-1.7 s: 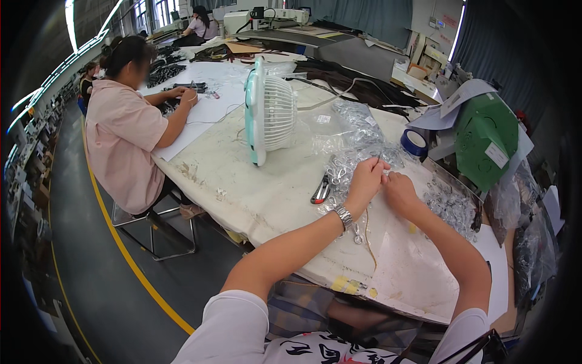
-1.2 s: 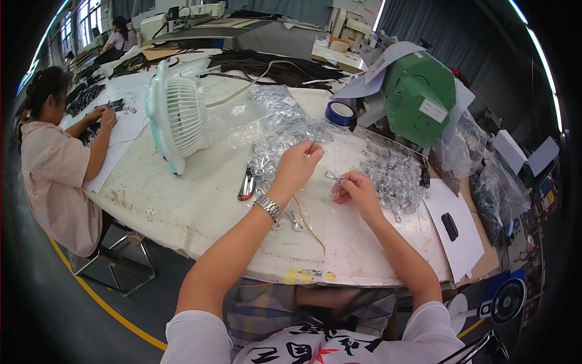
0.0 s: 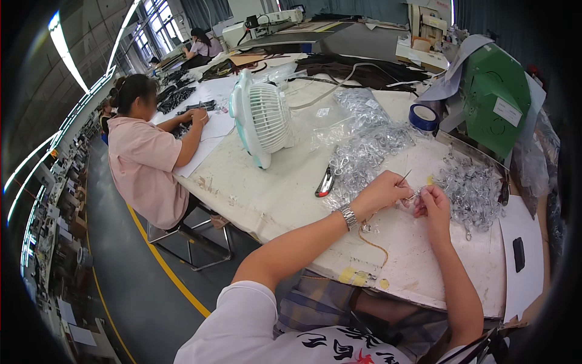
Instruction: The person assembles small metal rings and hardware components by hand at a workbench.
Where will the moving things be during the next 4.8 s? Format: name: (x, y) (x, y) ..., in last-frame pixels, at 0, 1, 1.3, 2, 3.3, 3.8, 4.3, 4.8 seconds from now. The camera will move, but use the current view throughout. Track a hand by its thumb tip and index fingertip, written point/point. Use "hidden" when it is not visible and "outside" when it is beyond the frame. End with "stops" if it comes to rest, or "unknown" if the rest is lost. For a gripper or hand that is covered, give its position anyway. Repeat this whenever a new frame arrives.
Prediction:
thin pick tool with yellow handle and cord: (402, 180) (398, 176) (410, 184) (399, 178) (409, 184) (396, 176) (395, 175) (389, 173)
silver swivel snap hook: (414, 197) (416, 186) (425, 191) (416, 188) (429, 192) (419, 187) (421, 196) (409, 187)
left hand: (412, 191)/(409, 196) (414, 189)/(414, 195) (420, 196)/(419, 202) (415, 195)/(416, 200) (418, 189)/(419, 184) (413, 186)/(414, 178) (412, 183)/(415, 184) (409, 187)/(410, 188)
right hand: (423, 191)/(419, 195) (431, 180)/(422, 183) (435, 185)/(422, 187) (434, 183)/(419, 183) (439, 190)/(428, 188) (425, 189)/(417, 184) (430, 187)/(418, 188) (416, 194)/(407, 197)

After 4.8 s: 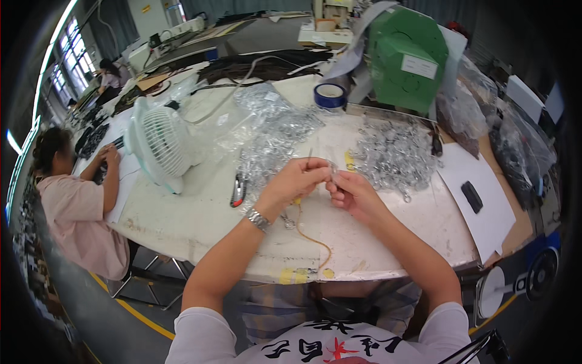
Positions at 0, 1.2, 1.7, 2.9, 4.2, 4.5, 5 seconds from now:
thin pick tool with yellow handle and cord: (307, 162) (332, 170) (328, 177) (293, 141) (308, 160) (308, 163) (322, 173)
silver swivel snap hook: hidden hidden hidden hidden (333, 171) (332, 170) (349, 178)
left hand: (332, 170)/(335, 170) (330, 179)/(334, 183) (330, 182)/(340, 176) (300, 137)/(309, 143) (326, 160)/(321, 172) (324, 161)/(322, 172) (342, 181)/(344, 184)
right hand: (341, 175)/(333, 181) (341, 178)/(337, 189) (335, 180)/(334, 191) (302, 217)/(309, 207) (343, 174)/(340, 173) (345, 171)/(343, 168) (354, 165)/(356, 169)

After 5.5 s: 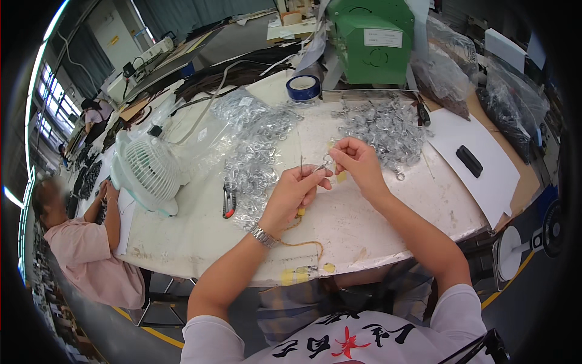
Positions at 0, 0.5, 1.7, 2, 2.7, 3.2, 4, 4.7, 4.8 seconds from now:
thin pick tool with yellow handle and cord: (301, 167) (307, 164) (290, 162) (283, 165) (307, 165) (315, 165) (317, 167) stops
silver swivel snap hook: (326, 163) (327, 165) (310, 158) (319, 166) (326, 162) (340, 167) (335, 168) (331, 169) (332, 171)
left hand: (325, 173)/(331, 176) (326, 170)/(332, 174) (311, 160)/(316, 160) (311, 160)/(317, 161) (318, 166)/(316, 171) (327, 161)/(328, 170) (323, 168)/(322, 170) (327, 176)/(332, 176) (327, 178)/(333, 178)
right hand: (334, 151)/(336, 153) (332, 156)/(324, 160) (340, 148)/(328, 154) (343, 151)/(331, 157) (338, 158)/(326, 159) (345, 155)/(334, 159) (328, 179)/(325, 180) (338, 169)/(338, 179) (338, 169)/(337, 178)

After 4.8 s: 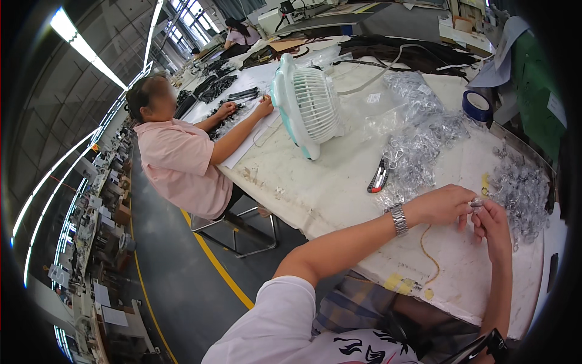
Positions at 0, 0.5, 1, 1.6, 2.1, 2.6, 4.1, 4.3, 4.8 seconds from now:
thin pick tool with yellow handle and cord: (470, 192) (471, 191) (448, 150) (445, 146) (443, 143) (446, 144) (451, 160) (464, 175) (465, 181)
silver swivel snap hook: hidden hidden hidden hidden hidden hidden (468, 195) (480, 202) (483, 197)
left hand: (472, 208)/(474, 211) (469, 197)/(473, 191) (455, 154)/(460, 163) (451, 144)/(456, 153) (449, 143)/(453, 153) (451, 145)/(456, 153) (464, 171)/(461, 178) (472, 191)/(468, 192) (477, 193)/(472, 198)
right hand: (480, 205)/(474, 212) (478, 205)/(472, 209) (488, 190)/(477, 190) (449, 186)/(449, 166) (435, 173)/(434, 161) (451, 187)/(452, 173) (478, 200)/(478, 200) (486, 201)/(486, 200) (487, 200)/(487, 197)

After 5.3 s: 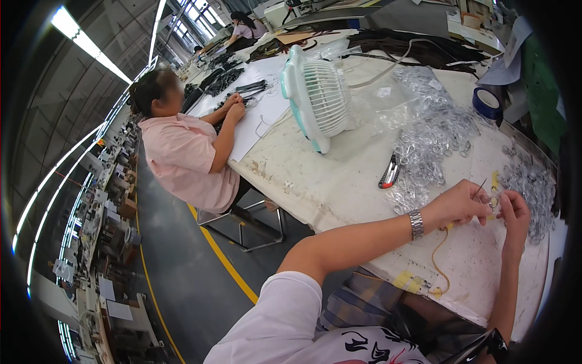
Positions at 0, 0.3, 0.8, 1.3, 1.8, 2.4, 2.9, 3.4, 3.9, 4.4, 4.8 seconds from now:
thin pick tool with yellow handle and cord: (478, 189) (480, 188) (484, 190) (483, 189) (473, 195) (476, 190) (460, 170) (467, 183) (470, 187) (476, 181) (481, 188)
silver swivel snap hook: (495, 204) (501, 202) (500, 200) (496, 199) (483, 200) (485, 199) (483, 196) (487, 201) (484, 208) (486, 206) (488, 204)
left hand: (489, 209)/(486, 209) (490, 208)/(488, 209) (492, 207)/(487, 210) (488, 208)/(483, 213) (480, 204)/(481, 206) (481, 206)/(484, 193) (480, 187)/(481, 189) (480, 198)/(474, 199) (485, 199)/(480, 206) (486, 203)/(485, 205) (482, 198)/(478, 199)
right hand: (505, 197)/(503, 195) (514, 192)/(508, 187) (509, 198)/(500, 192) (508, 196)/(500, 189) (494, 195)/(482, 193) (499, 198)/(486, 198) (503, 194)/(491, 193) (502, 197)/(488, 193) (495, 198)/(484, 194) (490, 210)/(482, 215) (480, 212)/(475, 215)

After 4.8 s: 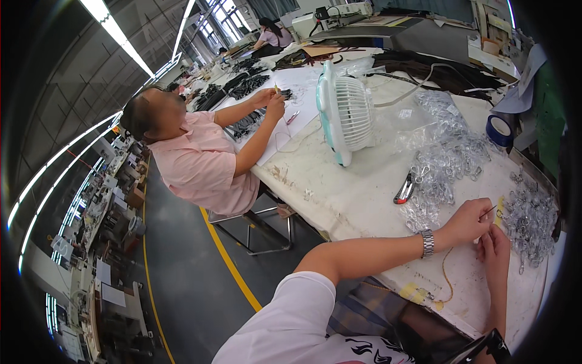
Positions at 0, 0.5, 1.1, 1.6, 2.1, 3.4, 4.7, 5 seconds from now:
thin pick tool with yellow handle and cord: (487, 211) (483, 194) (481, 189) (479, 185) (458, 153) (448, 141) (479, 184) (471, 184)
heap of plastic-wrapped metal hooks: (444, 166) (444, 166) (444, 166) (444, 166) (455, 148) (448, 179) (440, 170) (440, 170)
left hand: (487, 221)/(484, 221) (480, 209)/(485, 205) (482, 225)/(489, 221) (482, 194)/(486, 199) (464, 159)/(469, 163) (455, 146)/(460, 150) (485, 201)/(479, 202) (481, 195)/(478, 199)
right hand: (485, 234)/(480, 236) (496, 229)/(491, 237) (490, 226)/(484, 231) (528, 213)/(519, 207) (469, 154)/(483, 138) (458, 197)/(462, 184) (486, 212)/(484, 209) (485, 217)/(484, 211)

